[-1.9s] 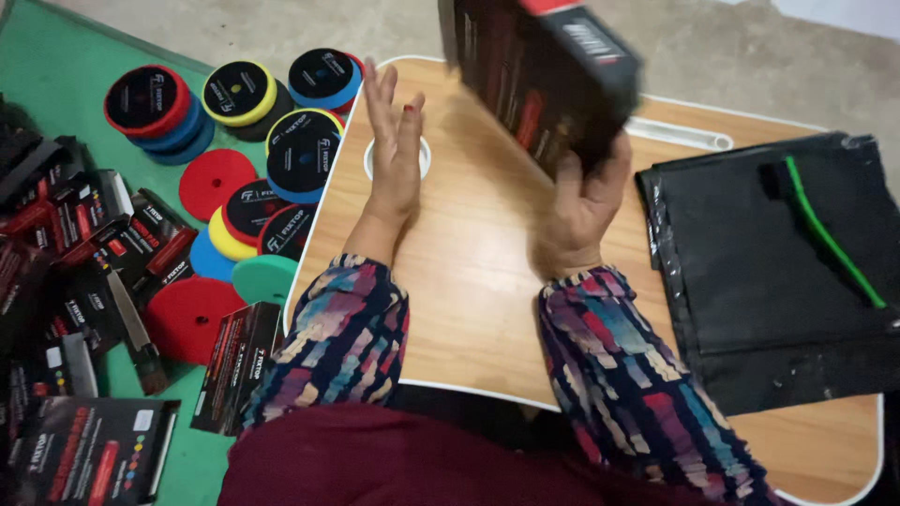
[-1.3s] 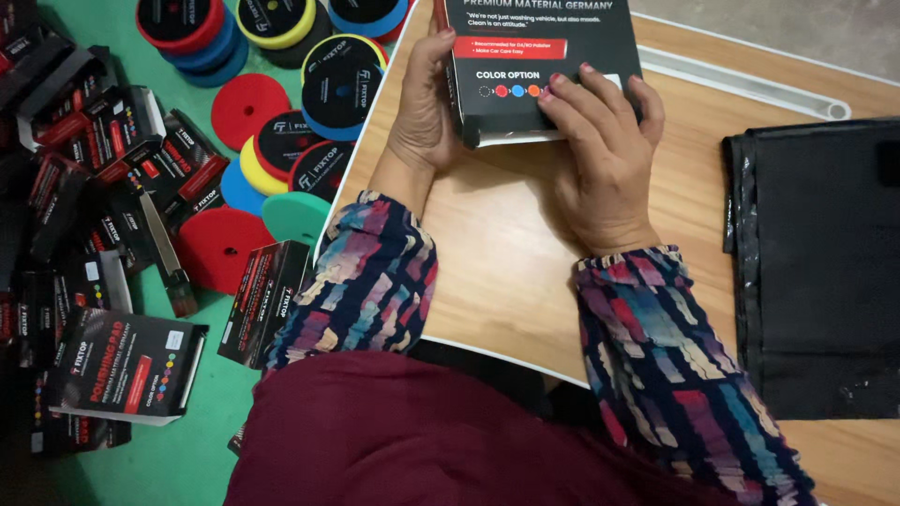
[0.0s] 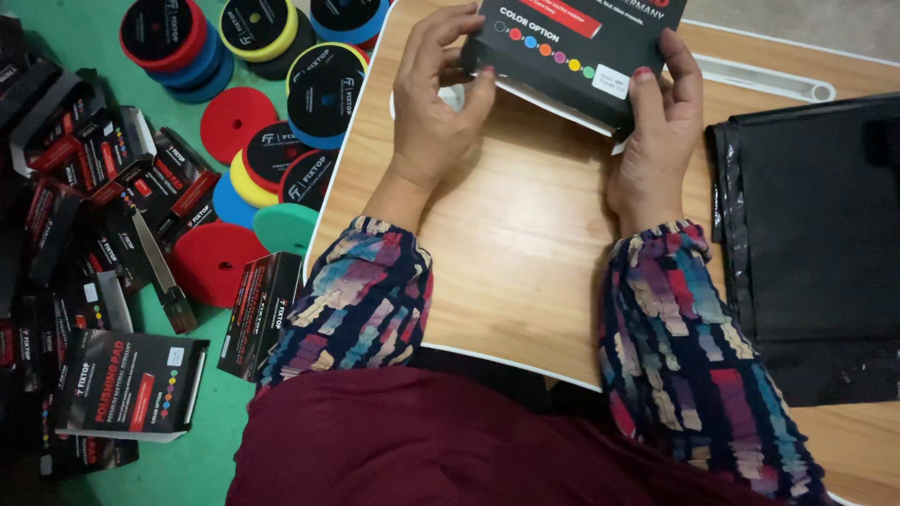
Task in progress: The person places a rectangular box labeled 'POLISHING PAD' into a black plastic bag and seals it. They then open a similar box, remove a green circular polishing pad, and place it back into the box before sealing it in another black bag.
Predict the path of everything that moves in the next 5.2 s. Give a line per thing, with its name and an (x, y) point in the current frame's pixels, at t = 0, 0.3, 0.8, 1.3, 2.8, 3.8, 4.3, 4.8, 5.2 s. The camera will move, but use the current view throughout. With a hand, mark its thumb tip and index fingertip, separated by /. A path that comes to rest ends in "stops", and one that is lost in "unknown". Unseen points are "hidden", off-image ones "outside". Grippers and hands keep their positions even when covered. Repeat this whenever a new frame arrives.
black polishing pad box: (579, 35) (573, 29) (570, 27) (526, 61) (636, 171) (542, 330) (603, 238) (636, 125) (626, 138)
left hand: (489, 71)/(479, 25) (476, 62)/(469, 25) (453, 58)/(448, 26) (475, 131)/(443, 17) (585, 106)/(541, 62) (570, 182)/(617, 146) (425, 71)/(549, 76) (550, 93)/(545, 38) (548, 87)/(538, 67)
right hand: (642, 72)/(670, 37) (640, 73)/(666, 40) (636, 80)/(655, 46) (657, 74)/(612, 56) (777, 143)/(741, 113) (647, 292)/(585, 244) (727, 208)/(684, 160) (731, 147)/(734, 139) (768, 89)/(779, 152)

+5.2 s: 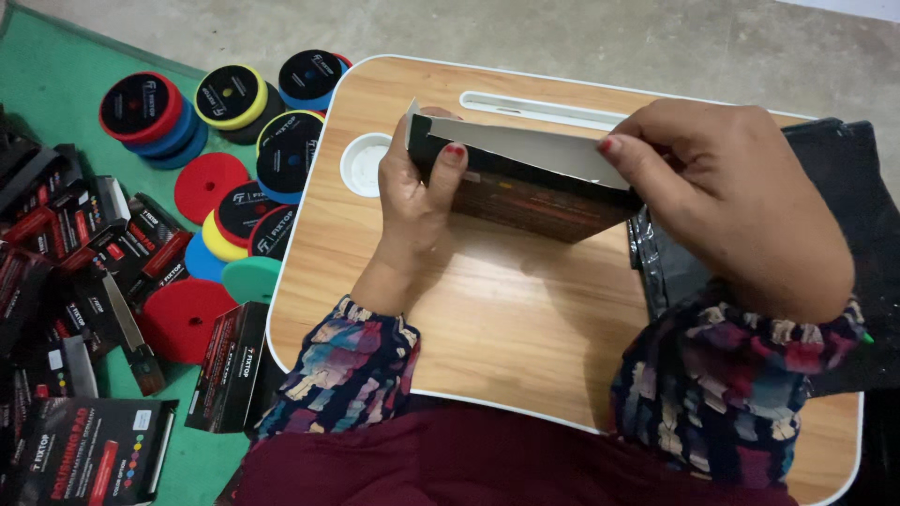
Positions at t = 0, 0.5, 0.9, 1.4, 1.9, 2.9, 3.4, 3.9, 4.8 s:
black polishing pad box: (523, 180) (523, 168) (524, 163) (520, 161) (521, 167) (526, 178) (542, 177) (541, 179) (535, 183)
left hand: (458, 144)/(453, 128) (459, 126)/(455, 112) (458, 114)/(457, 107) (458, 114)/(459, 111) (459, 122)/(442, 98) (470, 141)/(451, 141) (471, 131)/(454, 129) (472, 137)/(447, 131) (469, 145)/(495, 139)
right hand: (613, 138)/(634, 184) (610, 116)/(615, 132) (577, 167)/(578, 132) (577, 168)/(579, 160) (558, 149)/(585, 153) (563, 121)/(570, 114) (665, 158)/(657, 136) (632, 146)/(629, 164) (601, 161)/(587, 171)

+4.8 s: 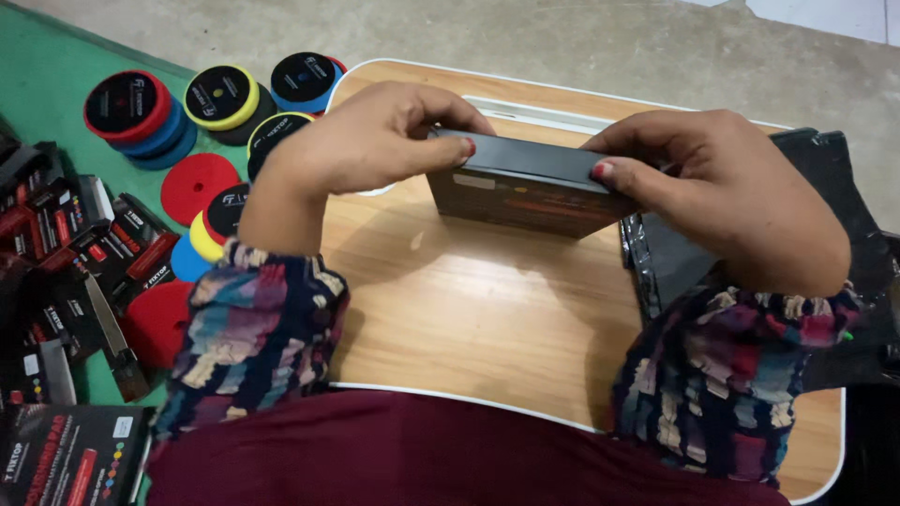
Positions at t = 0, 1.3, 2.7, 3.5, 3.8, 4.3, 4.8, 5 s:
black polishing pad box: (532, 186) (536, 173) (523, 183) (507, 215) stops
green round polishing pad: (246, 287) (246, 287) (246, 287) (246, 287) (254, 283) (174, 243) (461, 153) (532, 166)
left hand: (467, 147)/(493, 142) (465, 127)/(484, 121) (447, 175)/(413, 153) (243, 249)/(232, 218) (258, 272)/(255, 247) (174, 224)/(160, 190) (390, 137)/(422, 120) (491, 154)/(499, 126)
right hand: (597, 165)/(583, 174) (619, 130)/(606, 146) (583, 216)/(636, 168) (236, 276)/(218, 262) (254, 274)/(261, 257) (206, 222)/(189, 195) (524, 159)/(513, 134) (619, 181)/(607, 160)

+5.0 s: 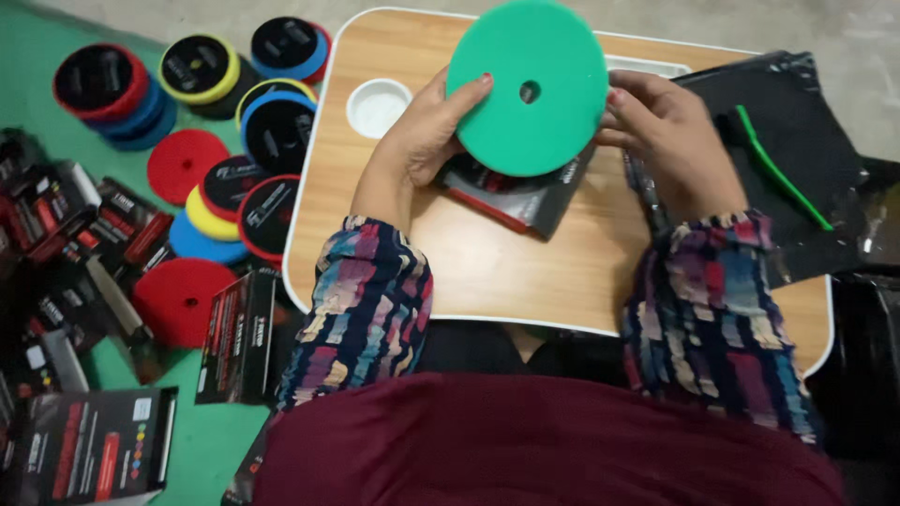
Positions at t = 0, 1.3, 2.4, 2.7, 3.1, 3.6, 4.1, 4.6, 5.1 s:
green round polishing pad: (527, 90) (523, 90) (548, 88) (560, 106) (527, 53) (504, 40) (554, 85) (597, 60) (541, 62)
green-handled brush: (776, 171) (665, 68) (649, 61) (596, 93) (576, 119) (576, 123) (605, 134) (699, 69) (700, 62)
left hand: (486, 79)/(488, 56) (447, 64)/(486, 55) (472, 60)/(519, 54) (492, 72)/(536, 71) (442, 44)/(494, 23) (413, 38)/(463, 18) (463, 57)/(523, 52) (483, 76)/(502, 51) (470, 69)/(495, 45)
right hand: (614, 93)/(599, 78) (657, 117)/(650, 67) (643, 126)/(632, 85) (613, 145)/(595, 107) (604, 155)/(578, 118) (602, 159)/(574, 129) (592, 160)/(593, 118) (662, 109)/(656, 118) (668, 112)/(673, 71)

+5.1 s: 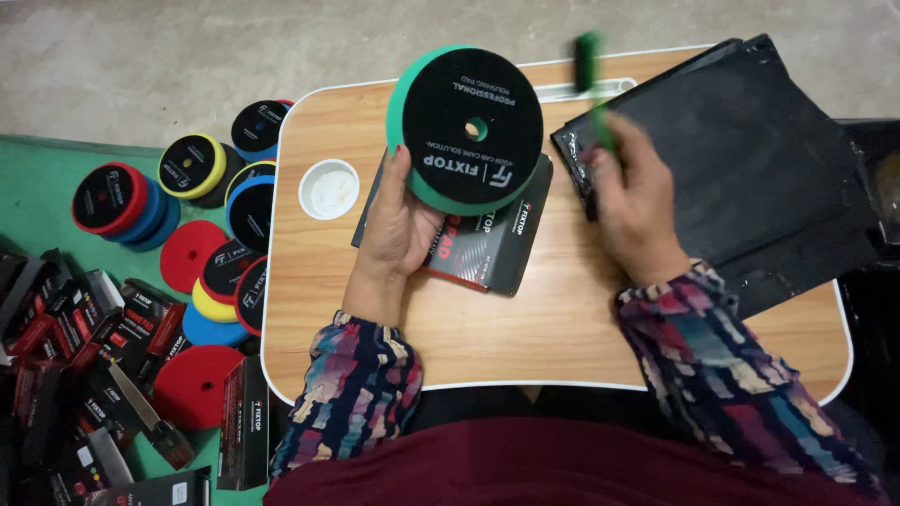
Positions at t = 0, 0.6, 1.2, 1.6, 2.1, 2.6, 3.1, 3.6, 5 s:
black polishing pad box: (454, 214) (454, 214) (454, 214) (454, 214) (454, 214) (454, 214) (454, 214) (454, 214) (440, 199)
green round polishing pad: (467, 129) (482, 149) (485, 150) (481, 144) (489, 155) (465, 136) (445, 128) (467, 143) (545, 144)
green-handled brush: (600, 119) (527, 161) (581, 108) (571, 112) (537, 154) (504, 197) (546, 151) (684, 151) (709, 161)
left hand: (401, 149)/(423, 120) (424, 157)/(443, 129) (430, 156)/(445, 125) (419, 157)/(437, 129) (430, 160)/(447, 128) (404, 147)/(429, 121) (376, 141)/(413, 121) (395, 146)/(435, 126) (387, 209)/(396, 154)
right hand: (600, 158)/(595, 118) (572, 181)/(546, 148) (605, 159)/(585, 123) (597, 162)/(580, 127) (573, 173)/(549, 150) (547, 207)/(519, 187) (583, 187)/(564, 160) (645, 161)/(665, 108) (599, 126)/(568, 121)

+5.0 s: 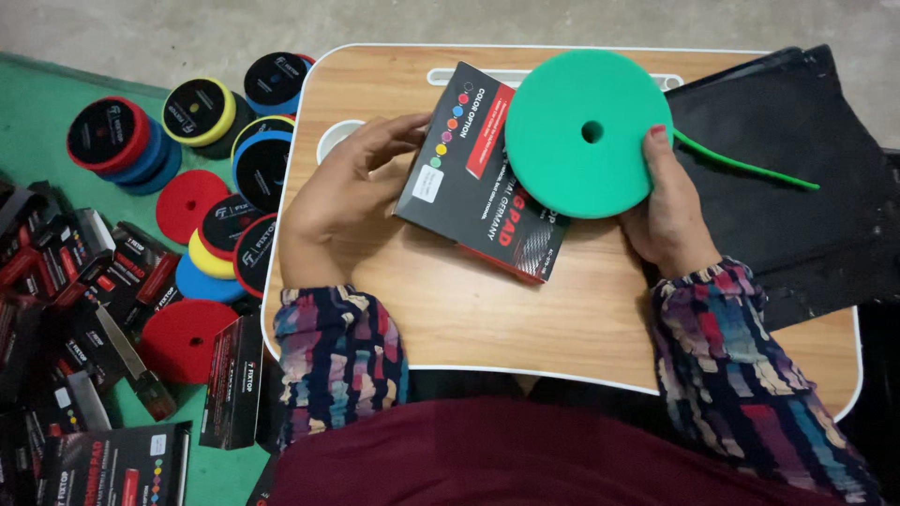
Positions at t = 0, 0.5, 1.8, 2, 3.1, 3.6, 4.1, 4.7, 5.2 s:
black polishing pad box: (485, 176) (456, 100) (454, 130) (453, 127) (459, 118) (486, 79) (500, 116) (549, 190) (539, 186)
green round polishing pad: (589, 134) (698, 73) (619, 118) (616, 129) (578, 175) (673, 70) (586, 0) (550, 26) (580, 3)
left hand: (416, 181)/(434, 123) (383, 108)/(364, 67) (487, 199)/(519, 178) (481, 196)/(510, 159) (486, 178)/(513, 145) (503, 162)/(536, 56) (543, 165)/(474, 42) (489, 136)/(385, 58) (449, 90)/(436, 63)
right hand: (653, 121)/(615, 112) (723, 131)/(747, 78) (638, 152)/(729, 98) (637, 157)/(716, 98) (608, 185)/(653, 114) (697, 94)/outside (603, 49)/outside (627, 90)/outside (649, 48)/outside

